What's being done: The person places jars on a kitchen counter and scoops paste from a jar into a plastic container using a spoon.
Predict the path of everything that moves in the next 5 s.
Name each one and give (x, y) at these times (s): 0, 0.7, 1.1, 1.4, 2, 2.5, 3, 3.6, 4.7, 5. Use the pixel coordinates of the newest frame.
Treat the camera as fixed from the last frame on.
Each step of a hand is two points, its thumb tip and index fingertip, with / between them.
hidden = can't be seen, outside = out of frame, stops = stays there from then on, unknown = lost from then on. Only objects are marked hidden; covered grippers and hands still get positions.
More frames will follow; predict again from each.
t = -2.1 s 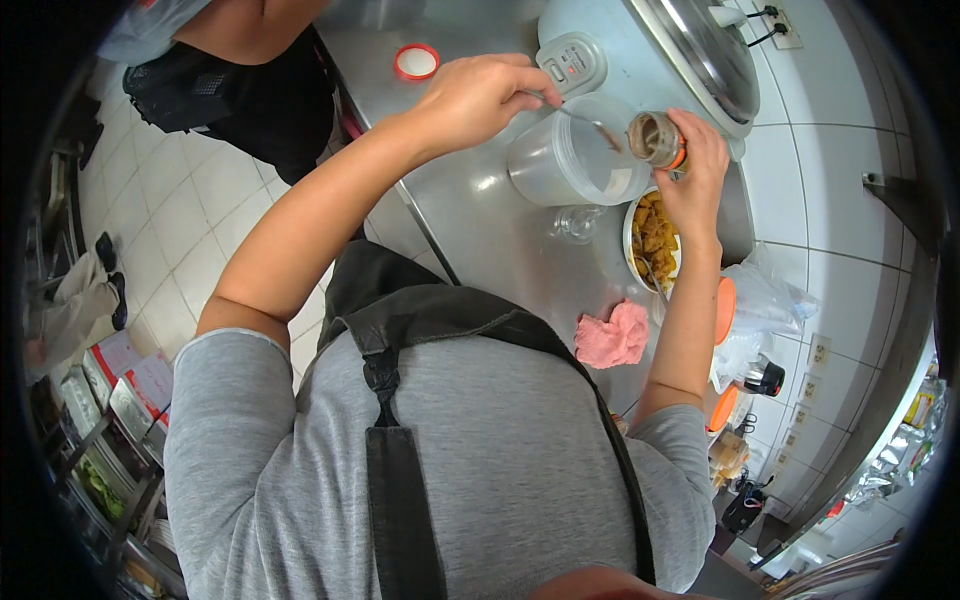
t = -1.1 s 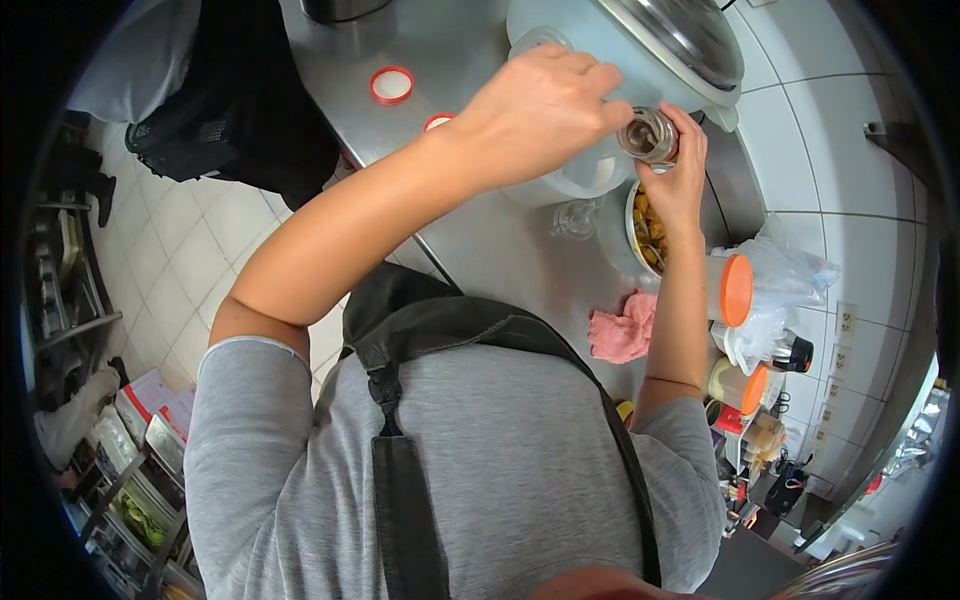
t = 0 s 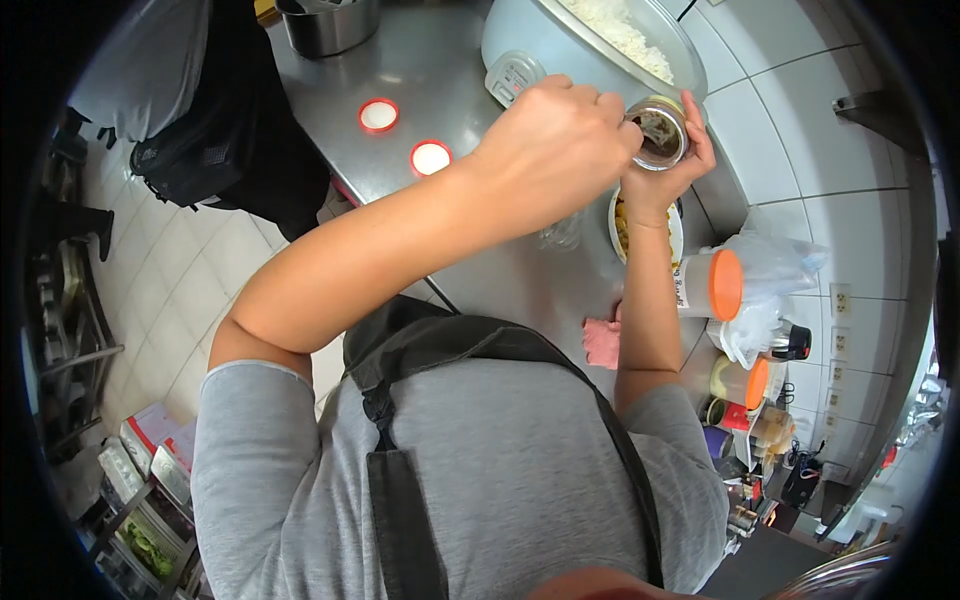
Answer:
metal spoon: (648, 133) (613, 129) (579, 125) (562, 129) (563, 124) (548, 131) (537, 124) (531, 119) (514, 123) (512, 132)
glass paste jar with yellow and orange label: (657, 132) (632, 126) (606, 132) (591, 133) (586, 125) (583, 129) (581, 129) (596, 131) (580, 124) (603, 120)
left hand: (590, 148)/(604, 138) (555, 149)/(577, 124) (532, 133)/(557, 117) (516, 135)/(539, 122) (515, 125)/(544, 115) (506, 133)/(529, 124) (494, 138)/(522, 126) (473, 126)/(502, 115) (474, 125)/(491, 117) (460, 136)/(475, 129)
right hand: (606, 121)/(681, 122) (620, 134)/(648, 112) (617, 143)/(614, 113) (607, 145)/(597, 115) (600, 143)/(589, 97) (592, 148)/(581, 99) (592, 153)/(577, 100) (605, 153)/(599, 104) (596, 141)/(584, 102) (610, 137)/(608, 97)

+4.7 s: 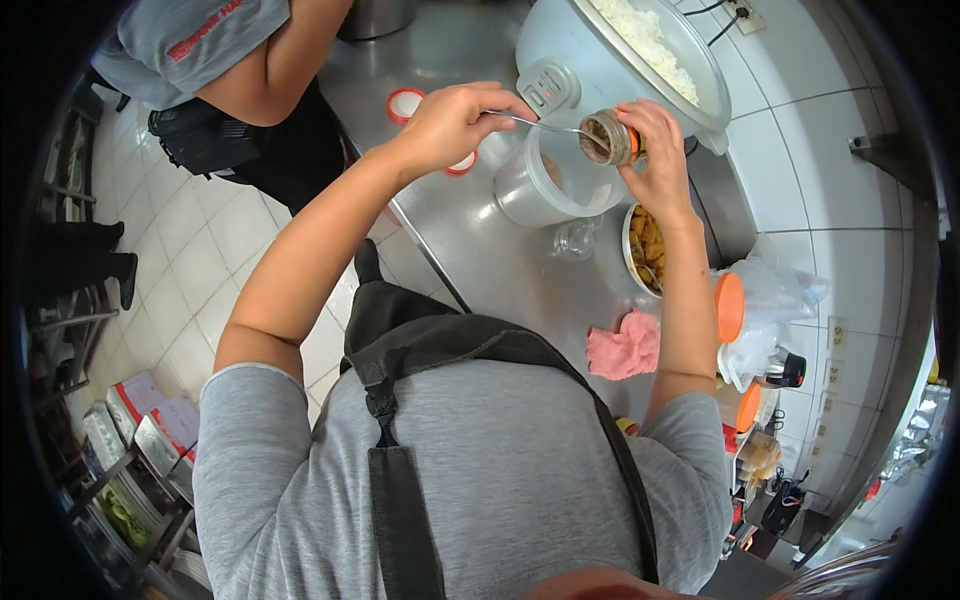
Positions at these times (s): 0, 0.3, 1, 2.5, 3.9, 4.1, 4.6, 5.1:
metal spoon: (549, 127) (547, 136) (551, 147) (712, 210) hidden (698, 202) (688, 198) (647, 204)
glass paste jar with yellow and orange label: (612, 136) (634, 135) (649, 152) (699, 204) (685, 191) (696, 193) (682, 188) (652, 204)
left hand: (510, 125)/(527, 118) (496, 134)/(511, 129) (508, 141)/(526, 137) (660, 215)/(676, 207) (646, 199)/(660, 186) (645, 211)/(659, 197) (635, 185)/(649, 174) (600, 185)/(630, 183)
right hand: (624, 155)/(620, 116) (638, 152)/(643, 114) (650, 167)/(664, 133) (661, 186)/(728, 198) (645, 174)/(710, 180) (658, 171)/(723, 182) (655, 182)/(706, 181) (660, 213)/(670, 182)

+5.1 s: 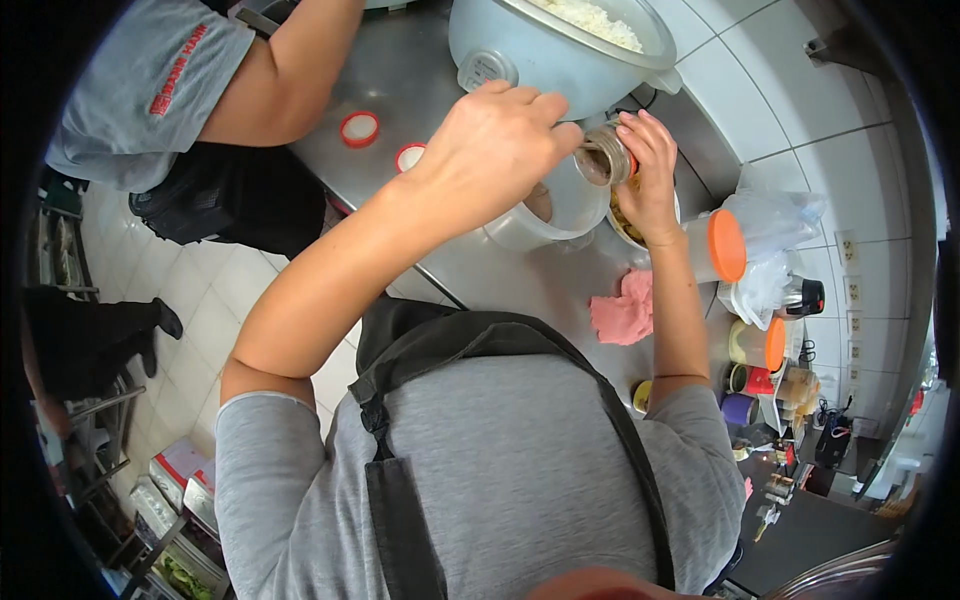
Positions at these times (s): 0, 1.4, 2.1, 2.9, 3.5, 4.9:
metal spoon: (586, 154) (557, 154) (511, 185) (589, 168) (582, 151) (532, 140)
glass paste jar with yellow and orange label: (606, 156) (591, 162) (605, 168) (614, 178) (603, 172) (603, 153)
left hand: (534, 149)/(563, 139) (504, 149)/(536, 145) (460, 190)/(493, 182) (550, 160)/(588, 161) (562, 141)/(572, 137) (507, 132)/(506, 136)
right hand: (620, 163)/(614, 128) (620, 175)/(588, 130) (627, 184)/(607, 136) (617, 197)/(623, 156) (591, 199)/(618, 140) (594, 189)/(609, 122)

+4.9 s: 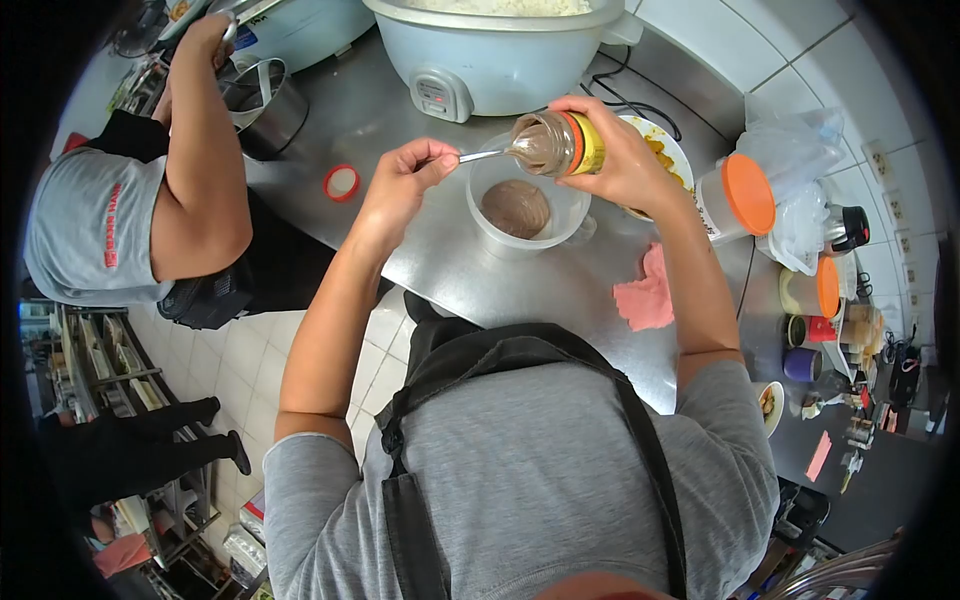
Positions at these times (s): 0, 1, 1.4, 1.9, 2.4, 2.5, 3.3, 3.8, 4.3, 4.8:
metal spoon: (483, 154) (477, 149) (473, 149) (477, 145) (482, 145) (484, 143) (488, 147) (490, 146) (495, 151) (510, 158)
glass paste jar with yellow and orange label: (558, 144) (536, 135) (554, 131) (558, 126) (556, 123) (543, 127) (556, 128) (562, 122) (570, 122) (587, 129)
left hand: (453, 157)/(456, 159) (459, 152)/(460, 156) (450, 153)/(452, 156) (454, 149)/(458, 153) (458, 150)/(461, 152) (463, 148)/(464, 151) (465, 151)/(468, 155) (465, 155)/(470, 158) (467, 164)/(472, 165) (484, 165)/(489, 163)
right hand: (562, 186)/(551, 108) (547, 166)/(540, 100) (562, 161)/(563, 93) (565, 144)/(561, 90) (568, 142)/(568, 92) (562, 150)/(555, 96) (560, 142)/(566, 90) (561, 134)/(578, 97) (586, 132)/(598, 119) (587, 137)/(607, 120)

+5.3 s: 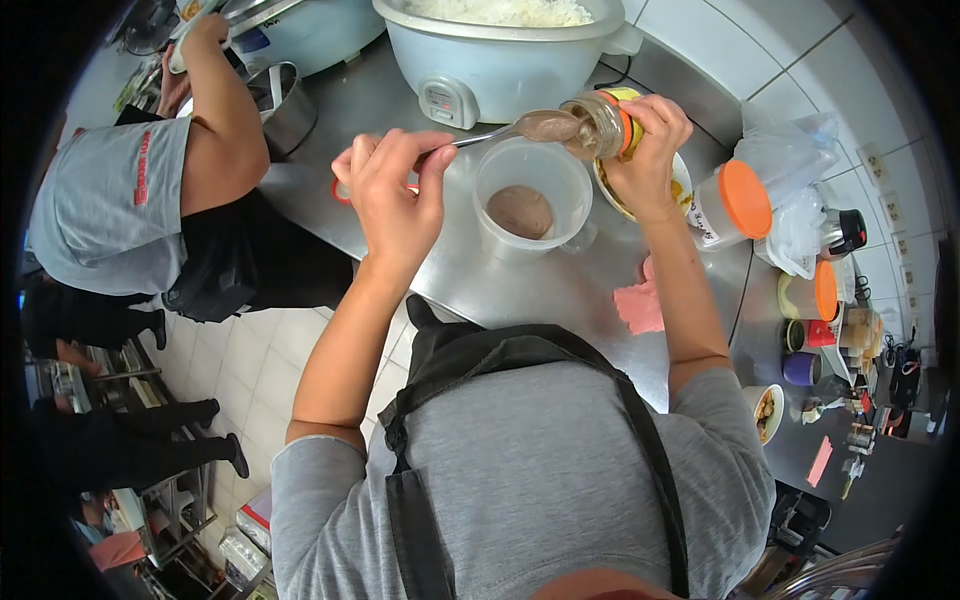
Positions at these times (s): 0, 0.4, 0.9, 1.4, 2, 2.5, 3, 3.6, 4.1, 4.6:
metal spoon: (495, 135) (494, 163) (489, 190) (491, 180) (481, 176) (491, 183) (501, 186) (581, 156) (611, 188) (608, 192)
glass paste jar with yellow and orange label: (602, 124) (595, 121) (745, 283) (734, 295) stops
glass paste jar with yellow and orange label: hidden hidden (713, 382) (713, 382) (713, 382) (707, 337) (662, 192) (647, 183) (650, 193) (646, 205)
left hand: (452, 150)/(446, 144) (455, 172)/(453, 170) (449, 213)/(455, 203) (452, 199)/(458, 187) (440, 199)/(446, 186) (452, 202)/(460, 193) (456, 206)/(463, 195) (502, 176)/(522, 158) (530, 222)/(586, 194) (532, 209)/(587, 191)
right hand: (605, 134)/(619, 102) (600, 129)/(608, 102) (712, 274)/(755, 286) (714, 280)/(748, 310) (675, 386)/(732, 413) (678, 333)/(722, 333) (617, 213)/(671, 171) (606, 212)/(647, 157) (602, 222)/(647, 159) (602, 228)/(641, 155)

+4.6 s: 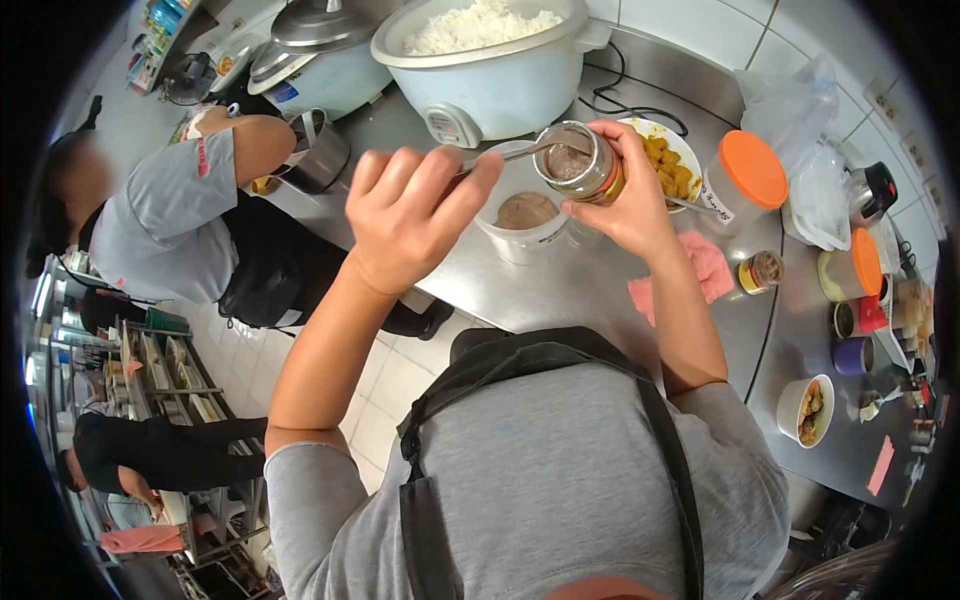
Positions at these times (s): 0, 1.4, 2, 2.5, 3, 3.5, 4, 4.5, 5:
metal spoon: (518, 154) (463, 169) (540, 139) (523, 142) (484, 172) (482, 187) (497, 142) (540, 150) (520, 145)
glass paste jar with yellow and orange label: (581, 165) (602, 148) (594, 151) (578, 149) (579, 139) (639, 141) (593, 157) (574, 161) (563, 143)
left hand: (457, 184)/(490, 156) (425, 180)/(428, 183) (491, 163)/(521, 141) (475, 162)/(497, 144) (449, 182)/(451, 183) (458, 203)/(458, 196) (449, 165)/(447, 149) (498, 170)/(522, 150) (477, 167)/(490, 154)
right hand: (568, 204)/(588, 128) (588, 182)/(612, 123) (582, 201)/(591, 120) (573, 190)/(579, 119) (587, 165)/(580, 110) (607, 153)/(635, 128) (579, 193)/(599, 124) (570, 200)/(576, 127) (571, 167)/(572, 111)

